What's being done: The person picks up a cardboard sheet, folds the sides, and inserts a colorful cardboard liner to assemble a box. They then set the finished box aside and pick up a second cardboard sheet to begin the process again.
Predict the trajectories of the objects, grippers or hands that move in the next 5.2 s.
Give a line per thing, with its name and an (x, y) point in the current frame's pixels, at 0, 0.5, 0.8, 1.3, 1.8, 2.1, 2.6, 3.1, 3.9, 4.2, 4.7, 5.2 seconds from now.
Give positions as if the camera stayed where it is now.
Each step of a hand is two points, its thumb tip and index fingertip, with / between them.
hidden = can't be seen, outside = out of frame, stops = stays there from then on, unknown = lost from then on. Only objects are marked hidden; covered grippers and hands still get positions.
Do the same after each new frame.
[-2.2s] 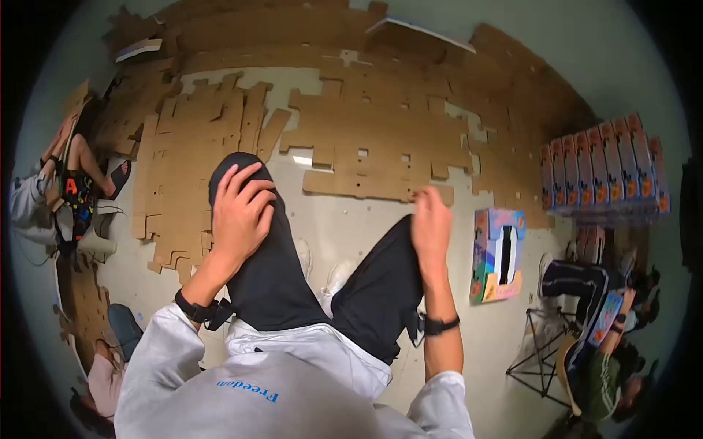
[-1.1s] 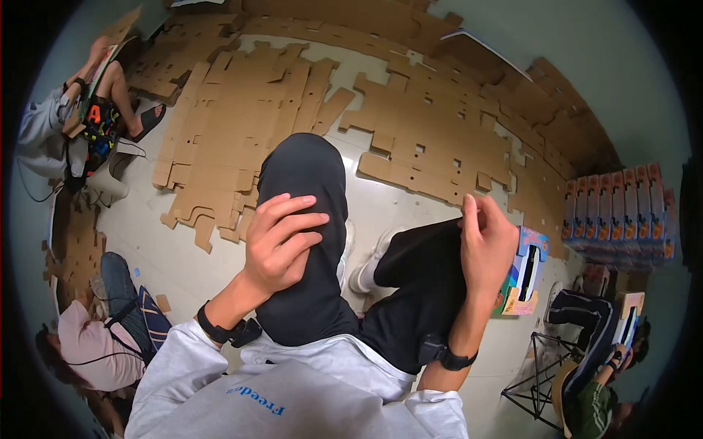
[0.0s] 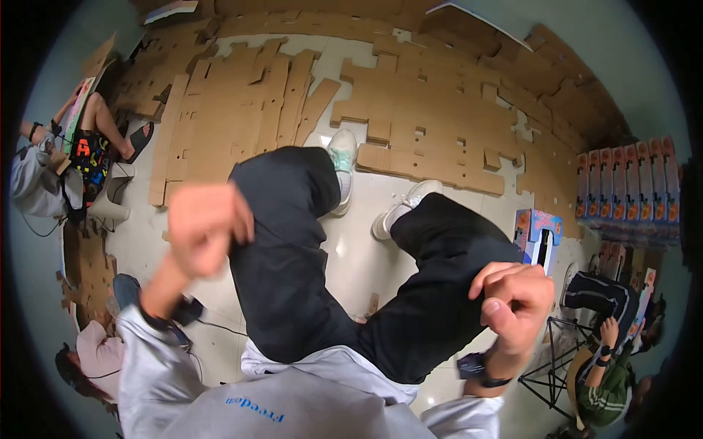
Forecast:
die-cut cardboard box blank with colorful printed side: (426, 121) (426, 121) (426, 121) (426, 121) (421, 112) (423, 97) (439, 89) (399, 91) (401, 102) (402, 108) (404, 114) (413, 107)
left hand: (234, 216)/(240, 227) outside (378, 72)/(382, 76) (369, 119)/(369, 121) (365, 133)/(363, 130) (364, 113)/(361, 108) (355, 69)/(362, 76) (328, 92)/(328, 89) (335, 95)/(329, 82) (330, 99)/(328, 82) (331, 99)/(332, 81) (347, 137)/(355, 126)
right hand: (482, 300)/(486, 313) (536, 67)/(532, 71) (476, 137)/(474, 141) (494, 179)/(504, 182) (492, 169)/(499, 175) (530, 145)/(528, 150) (493, 159)/(488, 159) (455, 144)/(459, 146) (447, 155)/(435, 152) (447, 170)/(436, 169) (430, 163)/(434, 172) (458, 152)/(456, 158)

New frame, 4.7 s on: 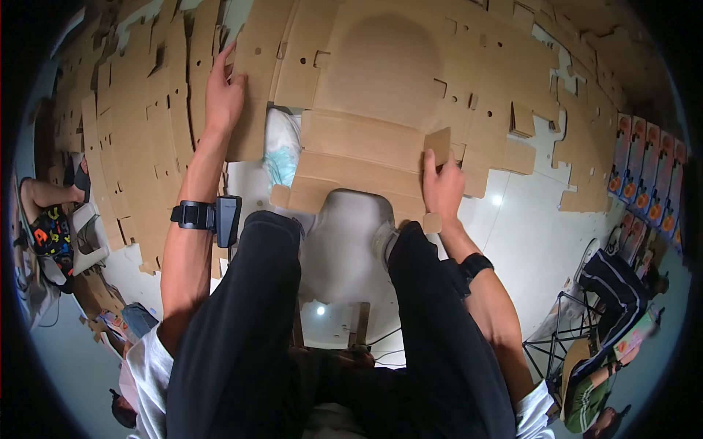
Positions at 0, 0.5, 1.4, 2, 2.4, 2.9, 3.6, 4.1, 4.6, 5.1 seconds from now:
die-cut cardboard box blank with colorful printed side: (382, 60) (395, 49) (384, 66) (385, 67) (385, 68) (406, 68) (411, 74) (403, 68) (402, 70) (395, 74)
left hand: (241, 73)/(236, 41) (281, 137)/(290, 113) (253, 137)/(249, 108) (227, 106)/(223, 97) (285, 105)/(278, 81) (335, 146)/(361, 140) (314, 151)/(347, 139) (314, 149)/(341, 135) (316, 147)/(338, 135) (329, 136)/(330, 116)
right hand: (434, 149)/(439, 157) (482, 135)/(477, 139) (431, 145)/(436, 161) (426, 140)/(435, 145) (430, 143)/(435, 145) (435, 145)/(442, 143) (447, 145)/(441, 143) (491, 215)/(483, 184) (460, 148)/(460, 148) (426, 116)/(409, 118)

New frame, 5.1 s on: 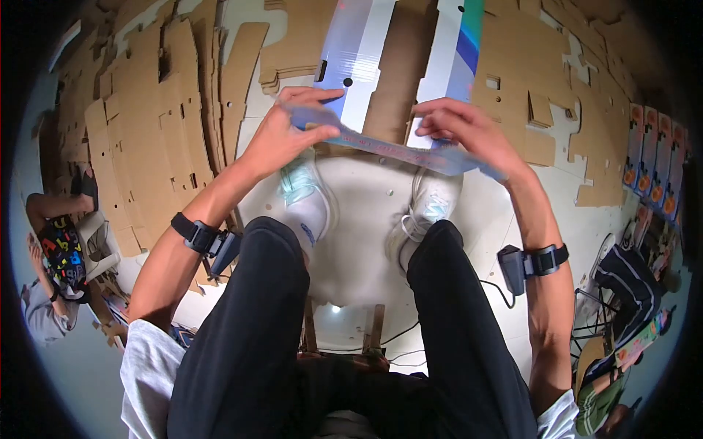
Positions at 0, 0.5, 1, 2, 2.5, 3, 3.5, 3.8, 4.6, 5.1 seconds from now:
die-cut cardboard box blank with colorful printed side: (402, 66) (404, 53) (405, 48) (411, 47) (384, 57) (384, 59) (389, 57) stops
left hand: (333, 138)/(333, 116) (340, 107)/(315, 77) (342, 92)/(323, 65) (325, 80)/(342, 73) (333, 135)/(339, 122) (348, 121)/(327, 89) (343, 126)/(327, 91) (344, 125)/(329, 89) (343, 121)/(341, 99) (350, 122)/(338, 95)
right hand: (439, 112)/(420, 115) (475, 132)/(480, 118) (469, 119)/(466, 115) (485, 91)/(480, 62) (471, 58)/(473, 55) (459, 94)/(468, 86) (344, 157)/(354, 136) (339, 141)/(353, 129) (352, 131)/(361, 112) (346, 134)/(356, 114)

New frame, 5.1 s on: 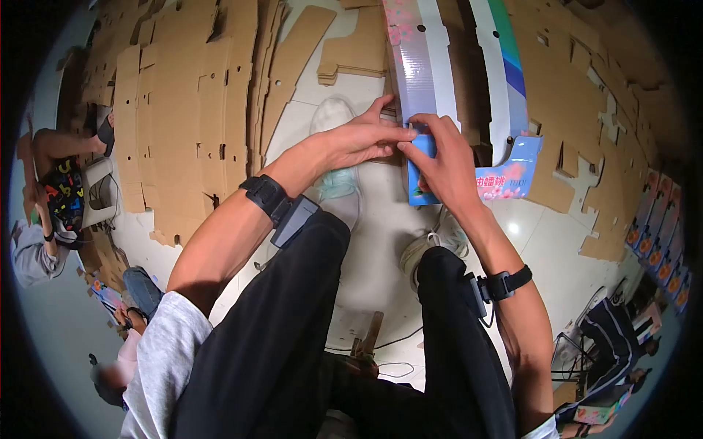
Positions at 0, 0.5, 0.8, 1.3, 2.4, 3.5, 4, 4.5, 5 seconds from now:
die-cut cardboard box blank with colorful printed side: (461, 82) (459, 87) (450, 93) (448, 90) (433, 101) (443, 93) stops
left hand: (408, 134)/(395, 103) (405, 138)/(393, 104) (403, 147)/(388, 111) (403, 145)/(384, 112) (402, 144)/(378, 125) (393, 132)/(369, 109) (390, 130)/(372, 109) (399, 120)/(404, 73) (445, 180)/(447, 159)
right hand: (404, 145)/(417, 128) (400, 151)/(414, 132) (405, 158)/(410, 143) (447, 140)/(447, 126) (402, 169)/(415, 153) (508, 140)/(517, 127) (514, 138)/(515, 127) (470, 130)/(506, 95) (482, 126)/(513, 83)

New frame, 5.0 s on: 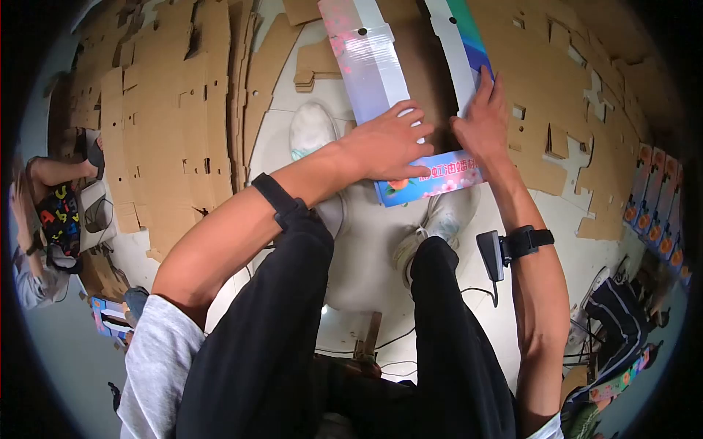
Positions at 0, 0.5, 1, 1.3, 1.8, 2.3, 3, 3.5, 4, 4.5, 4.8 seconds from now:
die-cut cardboard box blank with colorful printed side: (415, 86) (452, 90) (490, 51) (490, 51) (484, 85) (436, 100) (448, 55) (453, 52) (451, 62) (451, 65) (454, 60)
left hand: (426, 173)/(427, 151) (393, 75)/(406, 45) (389, 105)/(394, 87) (383, 114)/(385, 111) (356, 28)/(378, 6) (410, 185)/(433, 165) (412, 133)/(434, 132) (381, 96)/(395, 45) (368, 106)/(347, 88) (374, 135)/(363, 137) (380, 134)/(371, 145)
right hand: (460, 115)/(487, 68) (522, 105)/(514, 48) (496, 101)/(502, 60) (496, 92)/(488, 44) (555, 107)/(535, 75) (499, 150)/(478, 121) (484, 138)/(480, 125) (505, 162)/(509, 139) (501, 171)/(511, 152) (487, 181)/(490, 162) (476, 170)/(474, 167)

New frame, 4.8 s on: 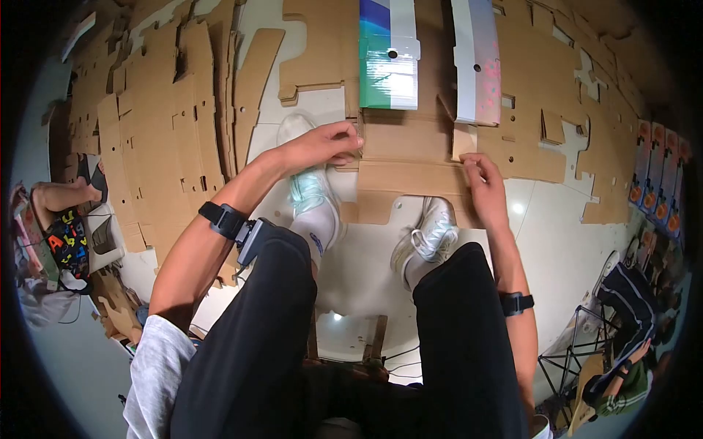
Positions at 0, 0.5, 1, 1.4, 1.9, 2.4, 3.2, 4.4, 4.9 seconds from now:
die-cut cardboard box blank with colorful printed side: (431, 55) (424, 51) (439, 39) (424, 76) (421, 75) (428, 67) (427, 68) (433, 106) (441, 118)
left hand: (362, 139)/(356, 150) (373, 129)/(371, 151) (355, 129)/(372, 104) (329, 163)/(342, 145) (340, 143)/(333, 126) (353, 114)/(328, 88) (357, 114)/(342, 84) (382, 94)/(353, 47) (388, 96)/(374, 55)
right hand: (466, 165)/(465, 162) (468, 153)/(465, 152) (500, 162)/(497, 131) (472, 200)/(458, 176) (458, 183)/(460, 171) (479, 129)/(501, 115) (492, 103)/(488, 98) (382, 220)/(397, 222) (388, 220)/(402, 228)

